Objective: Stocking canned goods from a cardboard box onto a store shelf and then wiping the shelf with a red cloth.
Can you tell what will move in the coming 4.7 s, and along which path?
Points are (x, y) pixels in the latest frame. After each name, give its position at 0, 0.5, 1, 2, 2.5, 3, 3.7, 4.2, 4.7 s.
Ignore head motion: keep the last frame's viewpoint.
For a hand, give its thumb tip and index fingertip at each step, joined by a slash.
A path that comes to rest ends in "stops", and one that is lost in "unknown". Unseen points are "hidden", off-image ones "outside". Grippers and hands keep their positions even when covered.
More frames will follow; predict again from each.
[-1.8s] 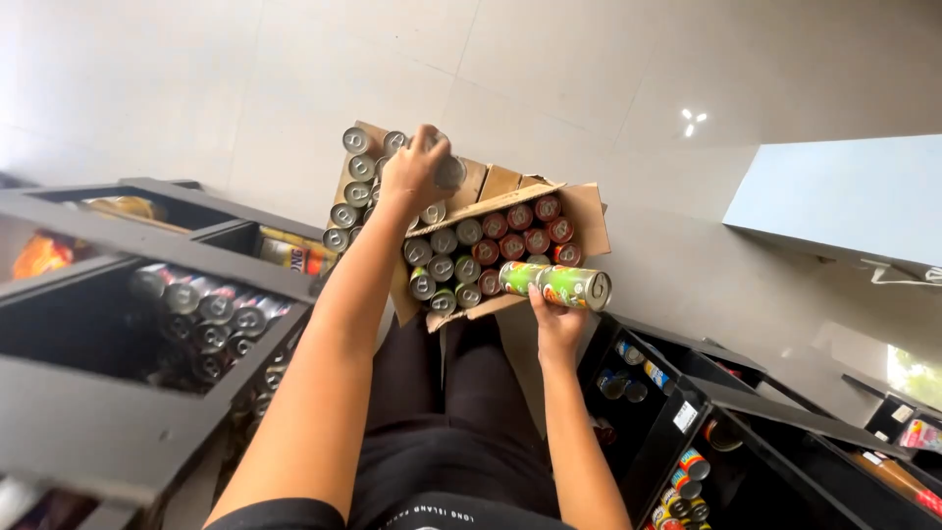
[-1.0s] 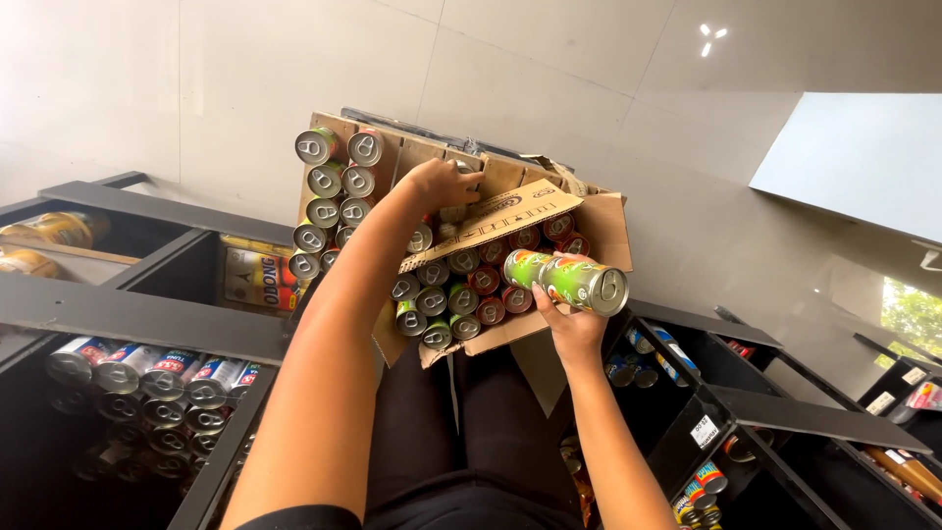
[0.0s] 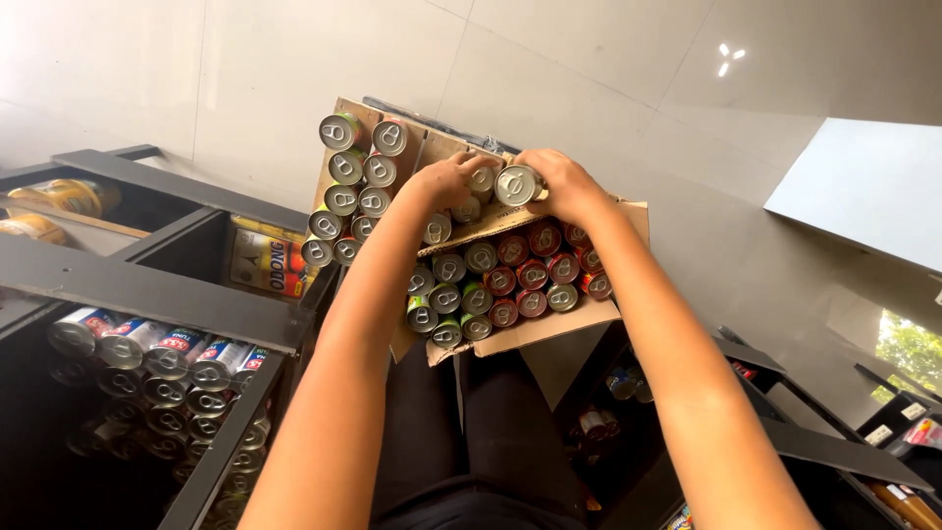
stacked pair of green cans: (517, 187) (497, 187) (505, 164) (472, 165) (468, 171) (429, 306) hidden hidden hidden
green can with silver pull-tab lid: (480, 178) (464, 193) (459, 180) (435, 171) (419, 176) (419, 176) hidden hidden hidden
left hand: (462, 191)/(495, 162) (483, 171)/(487, 162) (501, 198)/(503, 129) (419, 163)/(421, 160) (426, 187)/(414, 169) (431, 402)/(419, 388) outside outside outside
right hand: (532, 210)/(517, 165) (513, 211)/(492, 162) (499, 203)/(499, 159) (477, 187)/(479, 153) (464, 181)/(460, 149) (436, 394)/(421, 373) outside outside outside

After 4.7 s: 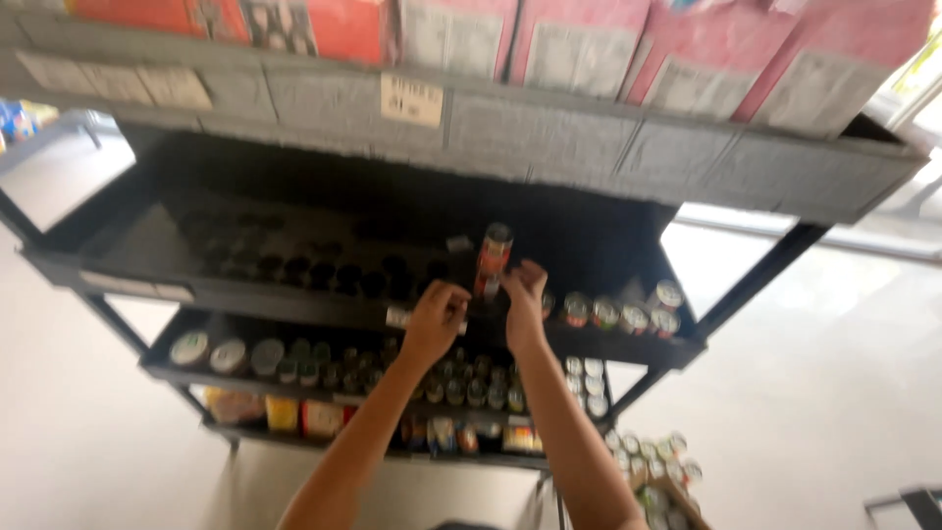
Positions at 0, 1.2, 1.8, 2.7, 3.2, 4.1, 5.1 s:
red-orange labelled can: (497, 241) (496, 252) (475, 259) (398, 287) (489, 424) outside outside
pair of red cans: (489, 275) (493, 280) (489, 293) (468, 280) outside outside outside
left hand: (461, 304)/(466, 299) (481, 243)/(470, 257) (479, 248)/(476, 258) (407, 292)/(394, 274) (500, 452)/(492, 425) outside/(649, 528) outside
right hand: (505, 271)/(527, 261) (508, 246)/(484, 242) (472, 287)/(493, 262) (463, 293)/(474, 274) outside outside outside

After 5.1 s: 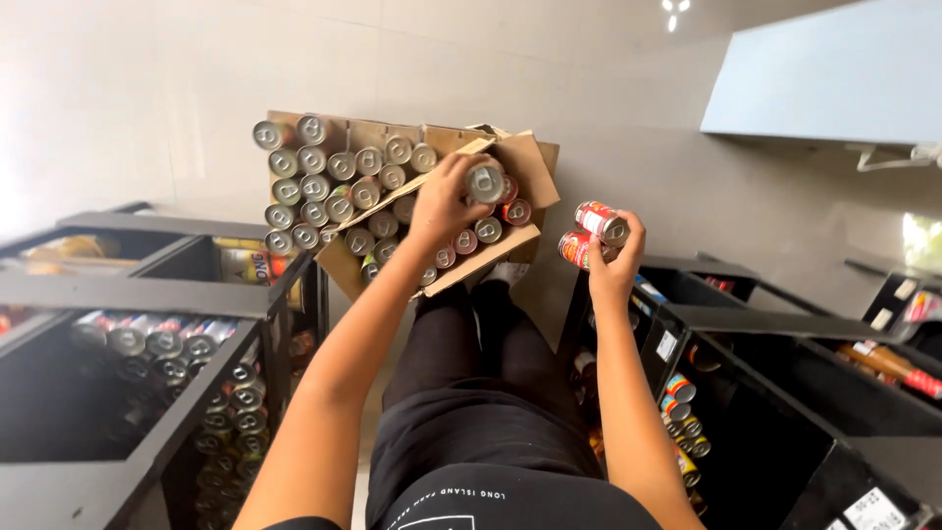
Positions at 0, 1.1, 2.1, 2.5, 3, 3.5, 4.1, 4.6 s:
pair of red cans: (592, 236) (569, 180) (549, 178) (549, 178) (549, 178) hidden hidden hidden
bunch of white, blue and red cans: outside outside outside outside outside outside (43, 476) (25, 495)
left hand: (493, 211)/(488, 158) (542, 228)/(517, 219) (546, 236)/(535, 221) (480, 324)/(478, 311) outside outside outside outside
right hand: (592, 237)/(619, 213) (569, 181)/(580, 153) (587, 197)/(580, 192) (553, 323)/(542, 321) (417, 474)/(403, 473) outside outside outside

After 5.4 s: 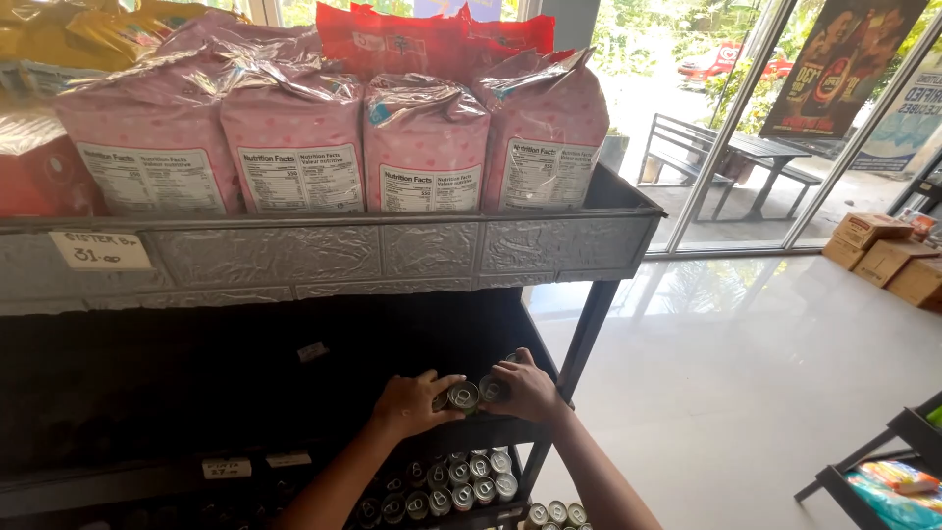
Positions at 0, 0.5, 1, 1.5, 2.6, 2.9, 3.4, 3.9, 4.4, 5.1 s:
bunch of white, blue and red cans: (503, 383) (502, 380) (502, 383) (502, 380) (534, 452) outside outside outside outside outside
pair of dark-labelled cans: (417, 399) (422, 394) (414, 404) (397, 401) (403, 410) (492, 484) outside outside outside outside
yellow-green labelled can: (462, 397) (463, 393) (455, 401) (436, 395) (449, 414) (533, 515) outside outside outside outside
left hand: (462, 418)/(460, 375) (461, 412)/(461, 374) (451, 419)/(453, 379) (430, 414)/(429, 371) (426, 429)/(430, 389) (515, 521)/(539, 475) outside outside outside outside
right hand: (484, 411)/(490, 379) (482, 409)/(492, 383) (480, 406)/(491, 382) (483, 393)/(489, 369) (488, 454)/(523, 436) outside outside outside outside outside

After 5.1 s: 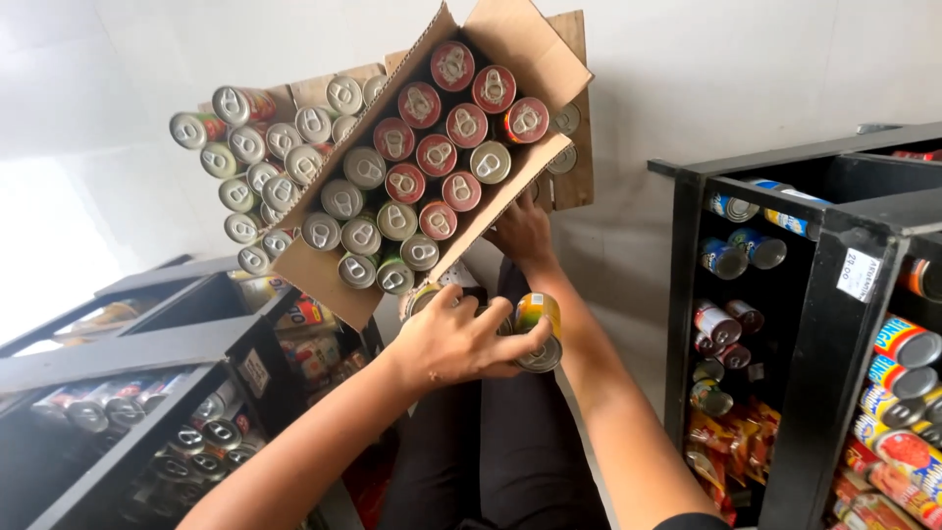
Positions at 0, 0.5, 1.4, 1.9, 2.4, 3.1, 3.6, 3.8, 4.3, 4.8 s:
bunch of white, blue and red cans: (515, 206) (525, 207) (567, 169) hidden hidden hidden hidden hidden hidden hidden
pair of dark-labelled cans: (440, 294) (457, 289) (606, 197) (588, 177) (577, 180) (585, 187) hidden hidden hidden hidden
yellow-green labelled can: (537, 330) (538, 306) (678, 199) (670, 188) (622, 146) (643, 106) hidden hidden hidden hidden
left hand: (527, 356)/(542, 320) (527, 339)/(539, 294) (673, 217)/(689, 196) (636, 178)/(633, 180) (612, 175)/(615, 176) (601, 214)/(608, 195) (397, 338)/(348, 328) (392, 436)/(341, 450) outside outside
right hand: (467, 222)/(492, 198) (476, 225)/(497, 192) (697, 189)/(661, 182) (693, 165)/(658, 173) (609, 139)/(626, 133) (645, 105)/(634, 88) unknown

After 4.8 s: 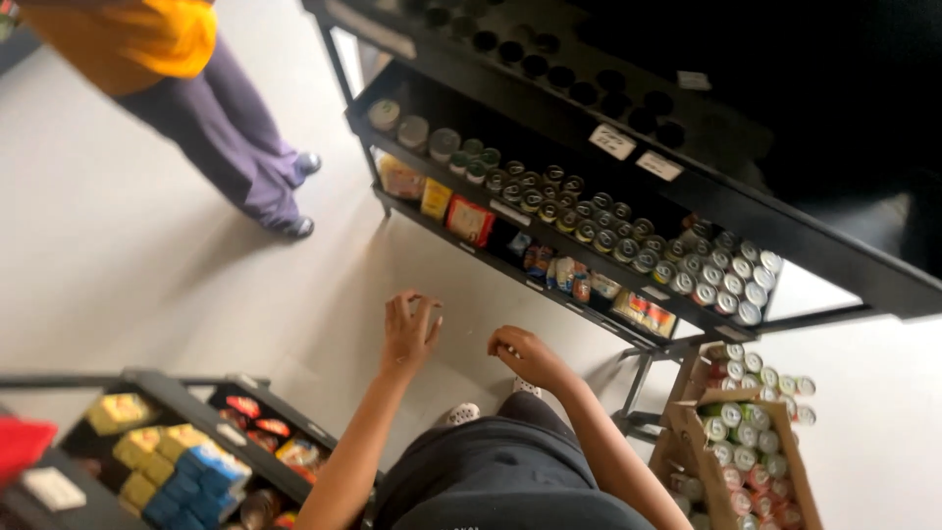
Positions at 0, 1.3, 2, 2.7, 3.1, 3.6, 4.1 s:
red cloth: (19, 446) (19, 446) (19, 446) (19, 446) outside outside (7, 366)
left hand: (436, 318)/(435, 307) (426, 433)/(413, 430) (276, 414)/(257, 411) outside outside outside outside
right hand: (502, 347)/(494, 352) (472, 385)/(470, 394) (301, 383)/(287, 390) (17, 393)/outside outside outside outside

